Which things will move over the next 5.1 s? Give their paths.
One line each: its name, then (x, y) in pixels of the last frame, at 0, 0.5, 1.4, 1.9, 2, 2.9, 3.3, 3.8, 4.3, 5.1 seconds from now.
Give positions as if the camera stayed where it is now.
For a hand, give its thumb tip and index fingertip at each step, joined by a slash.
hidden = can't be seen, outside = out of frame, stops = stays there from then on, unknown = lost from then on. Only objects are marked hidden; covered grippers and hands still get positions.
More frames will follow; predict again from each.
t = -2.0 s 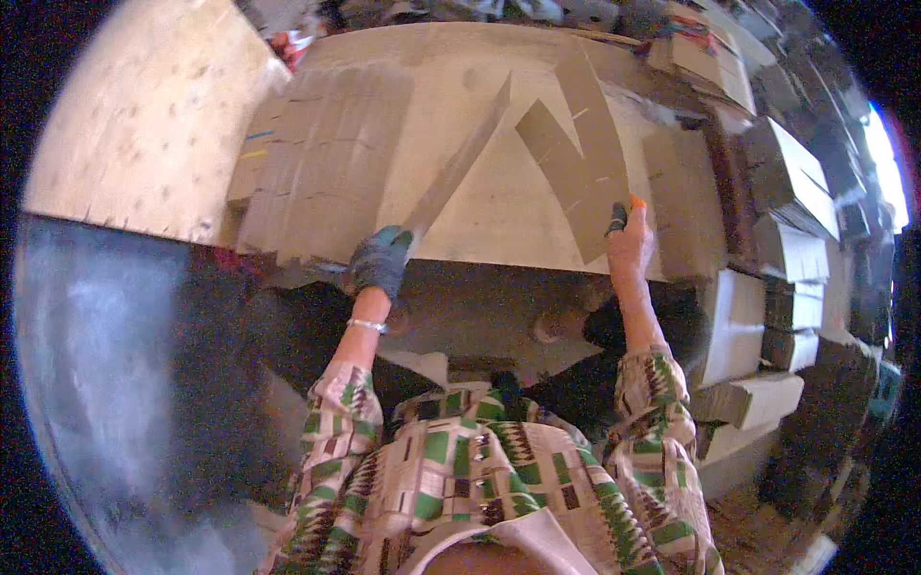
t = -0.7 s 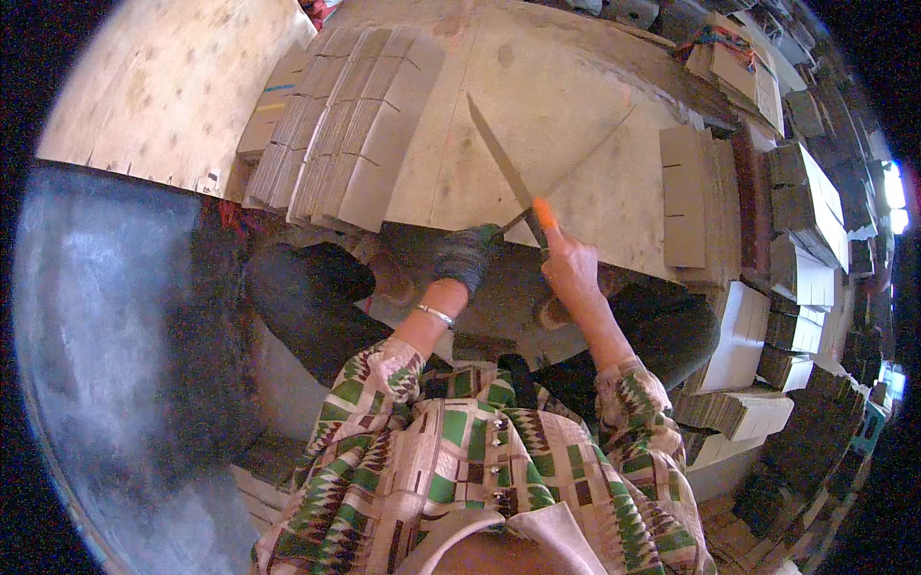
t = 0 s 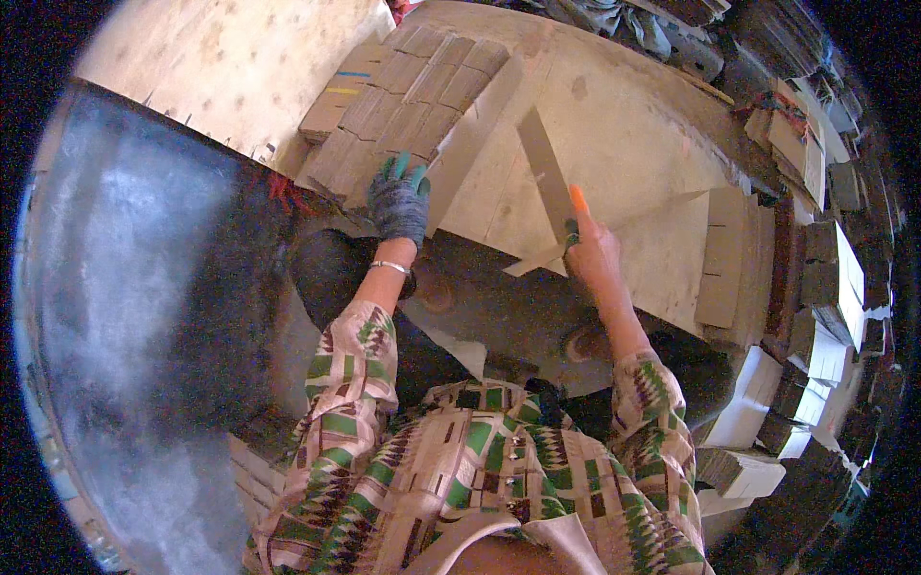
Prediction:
long slotted cardboard strip: (619, 224) (600, 241) (624, 261) (586, 256) (586, 256) (576, 250) (596, 250) (596, 250) (596, 250) (575, 261)
short slotted cardboard strip: (548, 180) (520, 201) (547, 224) (516, 271) (523, 273) (522, 239) stops
long slotted cardboard strip: (468, 144) (546, 189) (571, 200) (565, 187) (561, 188) (553, 188) (550, 192) (549, 196) (572, 190) (550, 192)
short slotted cardboard strip: (722, 256) (722, 256) (722, 256) (722, 256) (722, 256) (644, 180) (642, 179) (631, 192) (631, 207) (631, 207)
short slotted cardboard strip: hidden hidden hidden hidden hidden hidden hidden (736, 262) (736, 262) (591, 201)
left hand: (426, 183)/(419, 165) (497, 232)/(495, 216) (527, 223)/(504, 192) (523, 202)/(513, 186) (533, 204)/(520, 167) (611, 233)/(602, 233) (593, 180)/(581, 172) (588, 177)/(578, 179) (588, 188)/(572, 164) (557, 263)/(551, 258)
right hand: (580, 236)/(576, 186) (556, 261)/(543, 213) (585, 279)/(579, 226) (581, 276)/(573, 236) (638, 254)/(649, 217) (646, 260)/(665, 210) (652, 264)/(663, 219) (642, 276)/(651, 218) (695, 277)/(706, 244) (599, 278)/(623, 220)

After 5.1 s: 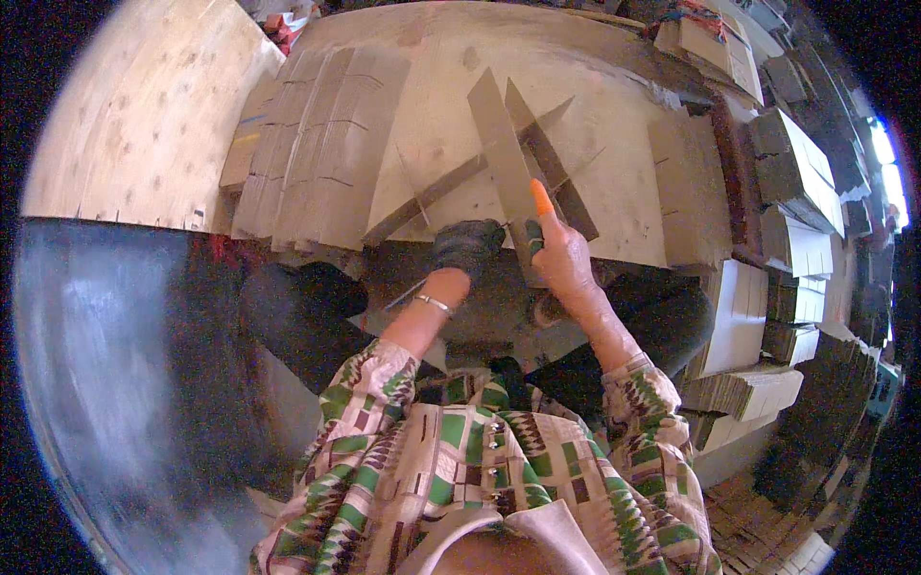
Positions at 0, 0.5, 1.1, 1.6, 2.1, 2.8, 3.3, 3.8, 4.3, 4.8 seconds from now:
long slotted cardboard strip: (463, 172) (463, 172) (493, 161) (228, 152) (240, 163) stops
short slotted cardboard strip: (508, 170) (492, 184) hidden hidden hidden hidden hidden hidden hidden hidden
long slotted cardboard strip: hidden hidden hidden hidden (362, 152) (350, 145) (515, 148) (533, 154) (537, 172) (514, 164)
short slotted cardboard strip: hidden (677, 188) (677, 188) (677, 188) (680, 185) (617, 166) (438, 131) (448, 145) (438, 150) (398, 134)
long slotted cardboard strip: hidden hidden hidden hidden hidden hidden hidden hidden (366, 148) (396, 130)
left hand: (494, 240)/(488, 237) (502, 222)/(486, 210) (474, 213)/(472, 204) (260, 181)/(244, 171) (355, 216)/(319, 183) (328, 197)/(325, 197) (445, 223)/(448, 205) (469, 222)/(467, 210) (352, 199)/(314, 169) (381, 186)/(378, 178)
right hand: (539, 243)/(543, 179) (539, 244)/(528, 187) (506, 194)/(493, 194) (533, 243)/(529, 234) (698, 228)/(711, 206) (634, 216)/(640, 182) (506, 221)/(493, 158) (515, 227)/(489, 168) (509, 194)/(499, 140) (482, 212)/(461, 145)

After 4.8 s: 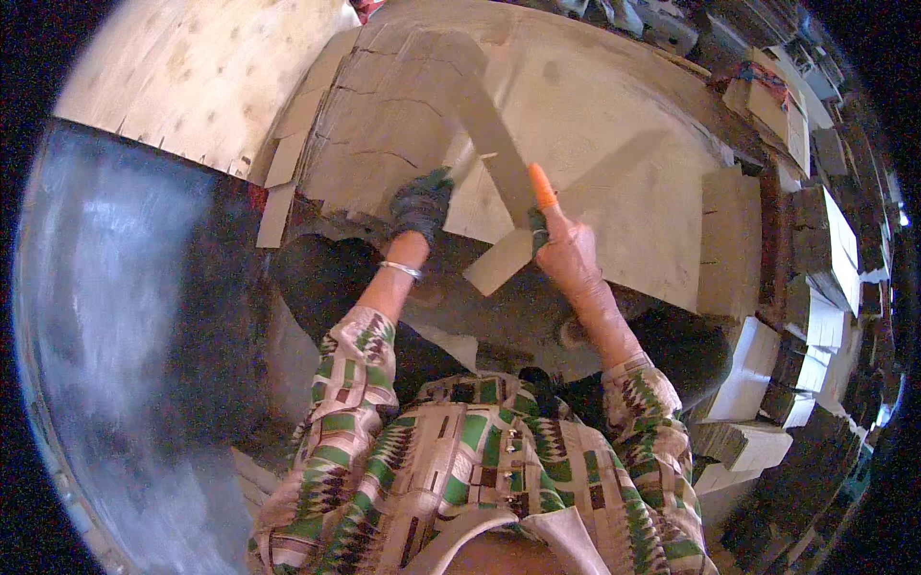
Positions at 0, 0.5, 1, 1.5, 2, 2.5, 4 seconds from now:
long slotted cardboard strip: (583, 197) (590, 244) (593, 237) (562, 238) (567, 221) (563, 225) (568, 241)
short slotted cardboard strip: (499, 155) (512, 199) (530, 225) (522, 265) (515, 228) stops
long slotted cardboard strip: (468, 129) (545, 164) (547, 163) (538, 176) (534, 178) stops
short slotted cardboard strip: (721, 240) (721, 240) (721, 240) (721, 240) (729, 237) (686, 187) (623, 176)
left hand: (446, 184)/(443, 175) (502, 210)/(498, 203) (524, 190)/(515, 176) (531, 199)/(514, 159) (587, 216)/(580, 210) (578, 216)/(571, 214) (571, 163)/(559, 167)
right hand: (542, 234)/(540, 169) (540, 250)/(526, 203) (592, 254)/(583, 226) (677, 235)/(698, 210) (730, 280)/(738, 274) (677, 244)/(711, 194) (618, 260)/(630, 203)

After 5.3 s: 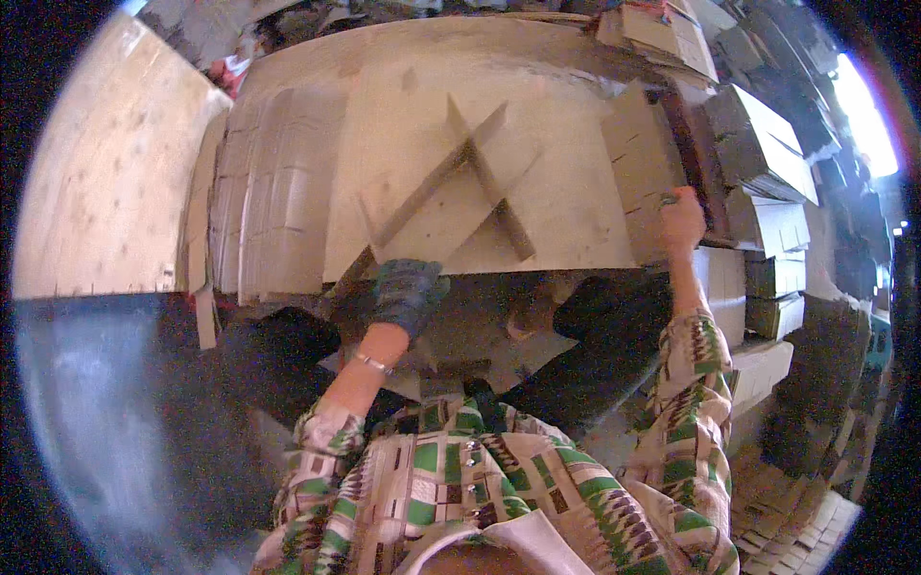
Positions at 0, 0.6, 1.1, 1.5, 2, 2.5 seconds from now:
long slotted cardboard strip: (453, 253) (462, 252) (456, 248) (456, 248) (490, 223) hidden
long slotted cardboard strip: (420, 197) (420, 197) (414, 193) (415, 199) (444, 181) (182, 174)
short slotted cardboard strip: (489, 180) (489, 180) (489, 180) (489, 180) (503, 158) hidden
short slotted cardboard strip: (639, 170) (431, 203) (425, 193) (430, 203) (463, 217) hidden
left hand: (446, 278)/(434, 267) (449, 261)/(447, 261) (390, 213)/(385, 205) (382, 215)/(383, 216) (430, 225)/(396, 208) (204, 188)/(193, 175)
right hand: (671, 208)/(678, 190) (487, 262)/(472, 207) (478, 256)/(463, 203) (481, 264)/(461, 208) (524, 223)/(530, 193) (459, 232)/(460, 215)

